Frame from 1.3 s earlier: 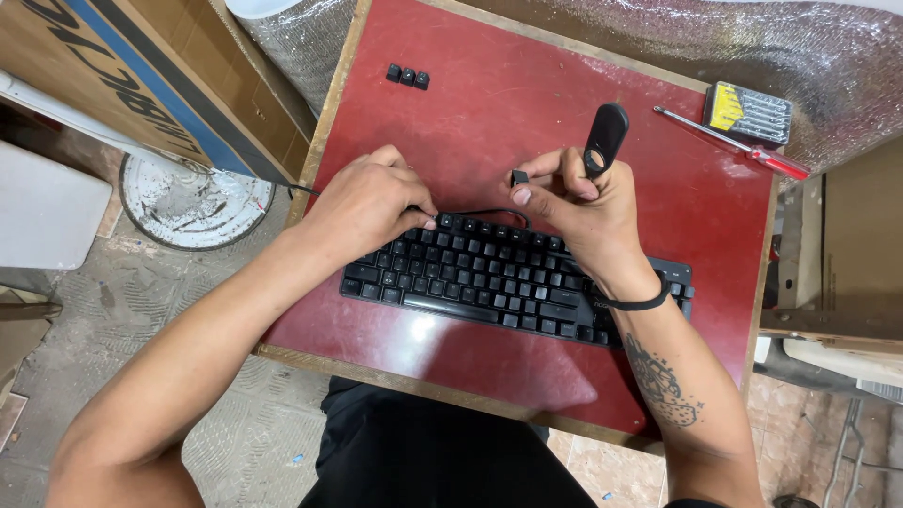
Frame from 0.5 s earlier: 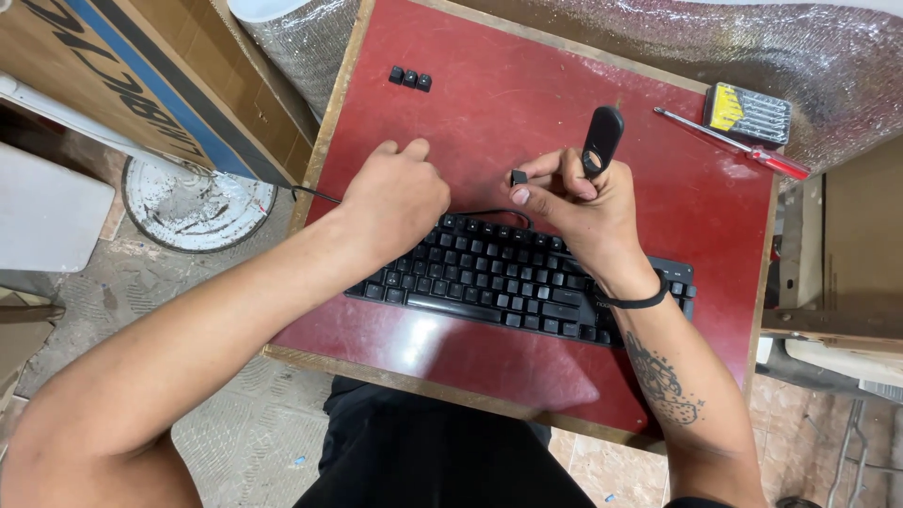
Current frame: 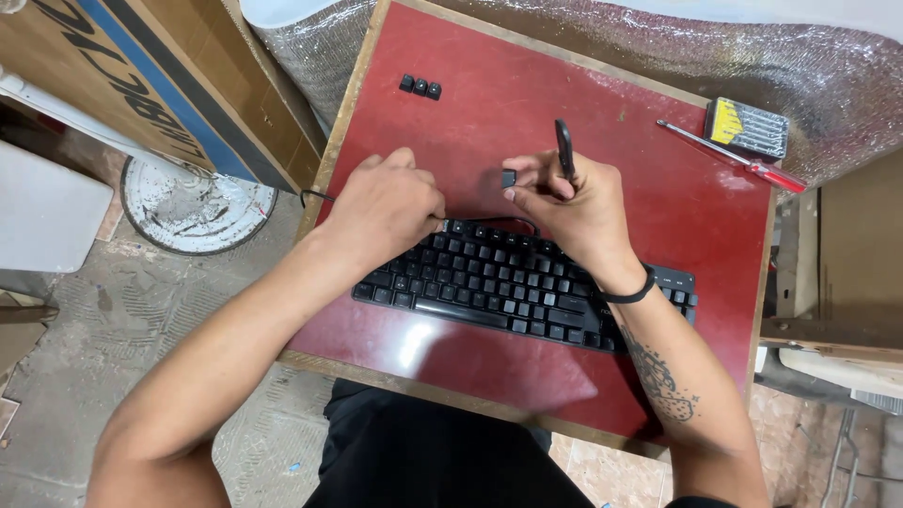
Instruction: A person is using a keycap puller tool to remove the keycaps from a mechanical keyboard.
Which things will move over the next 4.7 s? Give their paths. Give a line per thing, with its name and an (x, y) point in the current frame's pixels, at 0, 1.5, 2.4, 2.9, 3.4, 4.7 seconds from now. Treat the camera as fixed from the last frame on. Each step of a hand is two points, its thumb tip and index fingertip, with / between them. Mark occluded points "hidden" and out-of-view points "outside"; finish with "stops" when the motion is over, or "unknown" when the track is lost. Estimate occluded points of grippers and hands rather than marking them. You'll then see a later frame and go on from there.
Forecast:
black keycap puller: (564, 151) (468, 55) (474, 214) (461, 192) (486, 182) (536, 196)
black keycap: (508, 178) (444, 96) stops
black keycap: (457, 226) (457, 226) (457, 226) (457, 226) (440, 212) (468, 221)
left hand: (434, 222)/(437, 218) (397, 189)/(389, 189) (436, 223)/(436, 218) (420, 211)/(420, 207) (420, 212)/(424, 203) (459, 221)/(452, 216)
right hand: (508, 191)/(563, 206) (484, 81)/(470, 86) (463, 223)/(456, 214) (446, 202)/(436, 196) (464, 193)/(454, 191) (467, 239)/(518, 224)

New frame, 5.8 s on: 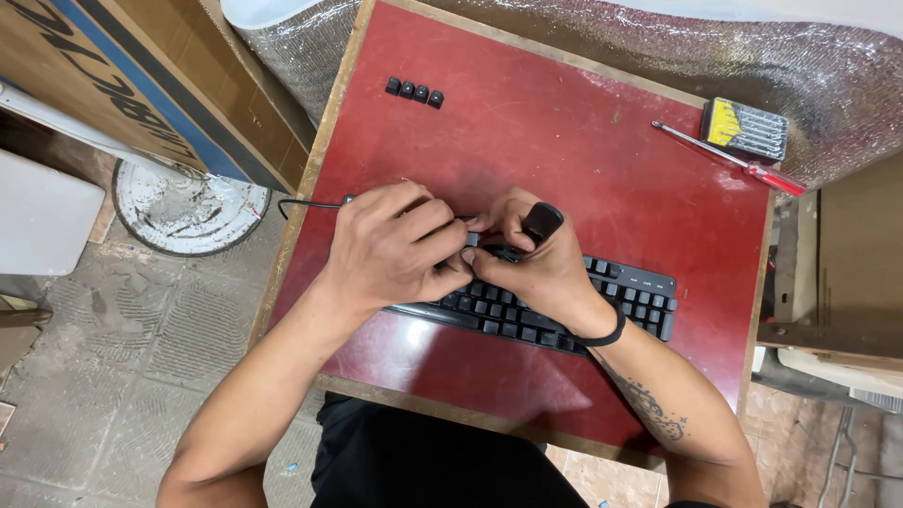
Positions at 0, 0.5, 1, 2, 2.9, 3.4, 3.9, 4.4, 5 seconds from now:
black keycap puller: (540, 223) (586, 207) (596, 194) (598, 194) (608, 191) (570, 175) (477, 86) (472, 82) (484, 77)
black keycap: (471, 240) (503, 216) (514, 205) (515, 208) (522, 201) (503, 183) (453, 110) (445, 106) (444, 101)
left hand: (452, 238)/(452, 241) (417, 215)/(425, 203) (424, 229)/(427, 220) (427, 231)/(429, 226) (421, 231)/(423, 225) (420, 218)/(417, 195) (386, 214)/(369, 214) stops
right hand: (468, 252)/(527, 253) (495, 233)/(563, 245) (507, 216)/(572, 230) (508, 217)/(574, 232) (514, 210)/(580, 227) (513, 196)/(562, 211) (459, 122)/(485, 113) (454, 120)/(481, 113) (458, 111)/(491, 107)

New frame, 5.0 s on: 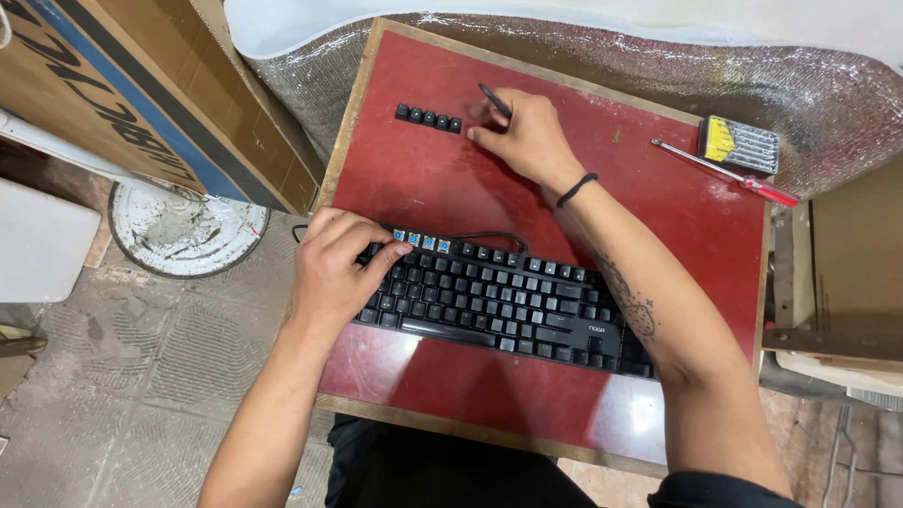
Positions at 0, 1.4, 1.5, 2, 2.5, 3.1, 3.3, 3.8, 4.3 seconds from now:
black keycap puller: (495, 102) (485, 236) (488, 236) (489, 237) (521, 230) (577, 227) (601, 262) (619, 245) (644, 226)
black keycap: (467, 248) hidden hidden hidden (469, 249) (485, 252) (488, 262) (489, 257) (485, 251)
left hand: (411, 242)/(389, 244) (421, 249)/(409, 247) (421, 250)/(409, 248) (455, 270)/(451, 257) (456, 270)/(448, 258) (482, 261)/(484, 250) (489, 272)/(492, 261) (494, 268)/(484, 259) (487, 264)/(481, 255)
right hand: (469, 134)/(503, 130) (460, 249)/(458, 237) (466, 250)/(463, 233) (477, 245)/(467, 244) (493, 235)/(485, 234) (530, 242)/(520, 243) (541, 267)/(529, 278) (550, 253)/(553, 261) (586, 232)/(591, 233)

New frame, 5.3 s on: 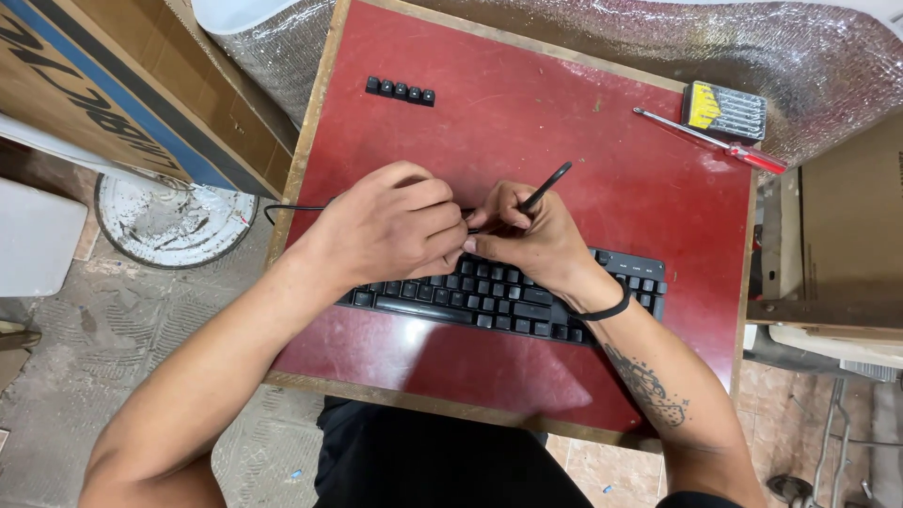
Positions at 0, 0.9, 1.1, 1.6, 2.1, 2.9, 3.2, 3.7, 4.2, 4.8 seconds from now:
black keycap puller: (543, 189) (615, 158) (617, 156) (616, 153) (615, 151) (514, 127) (458, 74) (460, 73) (455, 71) (504, 149)
black keycap: hidden (519, 192) (522, 189) (524, 187) (522, 185) (480, 136) (446, 101) stops
left hand: (471, 233)/(445, 228) (437, 231)/(439, 222) (435, 231)/(434, 227) (439, 232)/(444, 227) (441, 229)/(438, 226) (393, 215)/(388, 212) (386, 214)/(380, 209) (387, 214)/(379, 210) (384, 213)/(379, 210) (408, 221)/(403, 216)
right hand: (462, 246)/(519, 231) (507, 206)/(576, 205) (508, 203)/(580, 201) (512, 199)/(582, 198) (510, 196)/(578, 197) (483, 152)/(514, 144) (455, 112)/(488, 96) (449, 109)/(476, 104) (447, 110)/(475, 102) (480, 170)/(480, 176)

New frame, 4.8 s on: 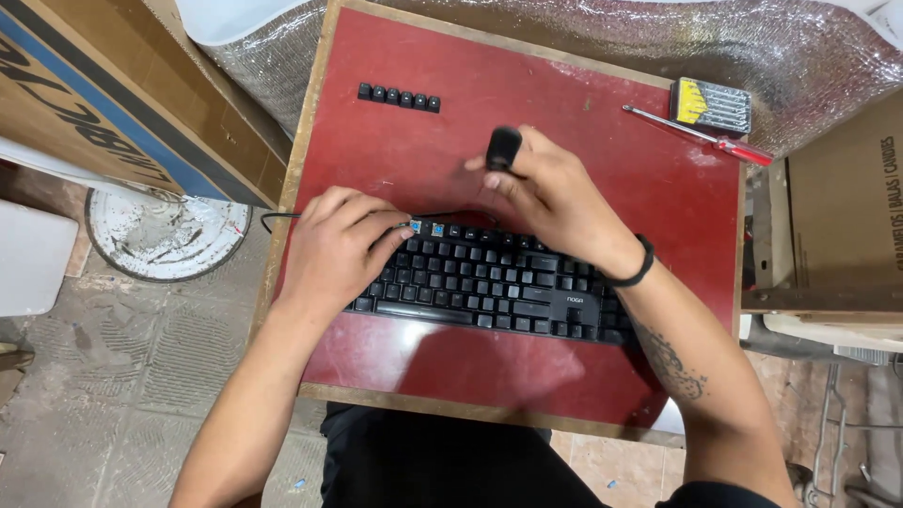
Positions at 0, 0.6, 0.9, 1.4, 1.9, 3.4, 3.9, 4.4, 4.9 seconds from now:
black keycap puller: (502, 150) (464, 220) (470, 217) (522, 182) (524, 201) (522, 146) (552, 134) (629, 117) (618, 121)
black keycap: (454, 231) (456, 228) (457, 226) (459, 222) (465, 226) (473, 223) (458, 169) (445, 122) (443, 106)
left hand: (408, 224)/(403, 219) (429, 230)/(432, 224) (430, 228)/(432, 223) (444, 232)/(451, 214) (466, 236)/(464, 203) (479, 227)/(480, 217) (467, 208)/(470, 194) (451, 132)/(446, 116) (452, 119)/(447, 97)
right hand: (479, 171)/(479, 177) (450, 229)/(453, 224) (459, 222)/(450, 223) (489, 204)/(474, 202) (481, 217)/(472, 211) (497, 193)/(486, 174) (522, 174)/(510, 154) (578, 155)/(602, 141) (570, 159)/(592, 140)

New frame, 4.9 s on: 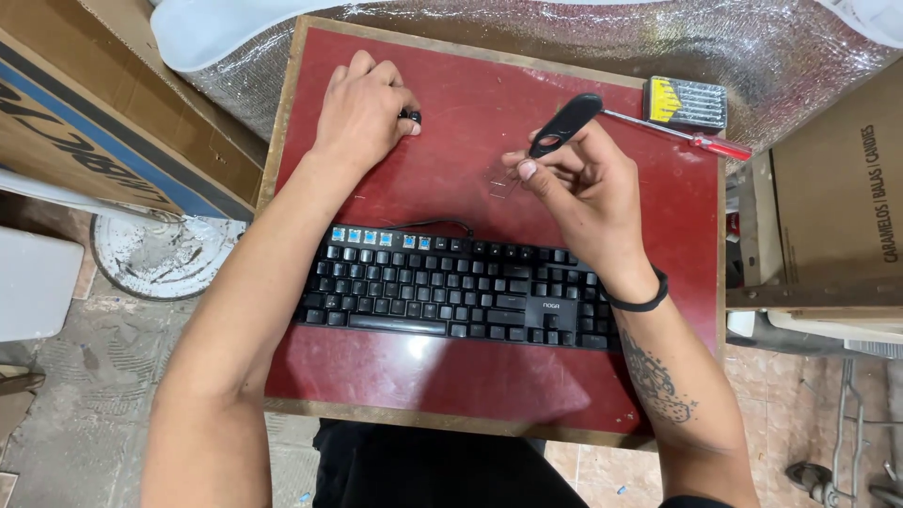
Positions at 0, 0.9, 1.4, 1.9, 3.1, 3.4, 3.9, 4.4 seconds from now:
black keycap puller: (563, 127) (455, 220) (452, 230) (487, 216) (493, 175) (531, 150) (570, 130) (579, 126)
black keycap: (440, 244) (440, 244) (445, 244) (449, 243) (459, 243) (429, 227) (436, 159) (441, 149)
left hand: (420, 131)/(415, 109) (425, 233)/(428, 231) (422, 234)/(427, 231) (423, 232)/(425, 232) (457, 251)/(457, 235) (441, 235)/(436, 212) (436, 178)/(436, 155) (437, 152)/(432, 140)
right hand: (520, 167)/(539, 147) (441, 236)/(449, 232) (441, 236)/(433, 234) (465, 225)/(456, 222) (474, 210)/(464, 198) (510, 185)/(499, 173) (542, 168)/(534, 155) (550, 164)/(544, 155)

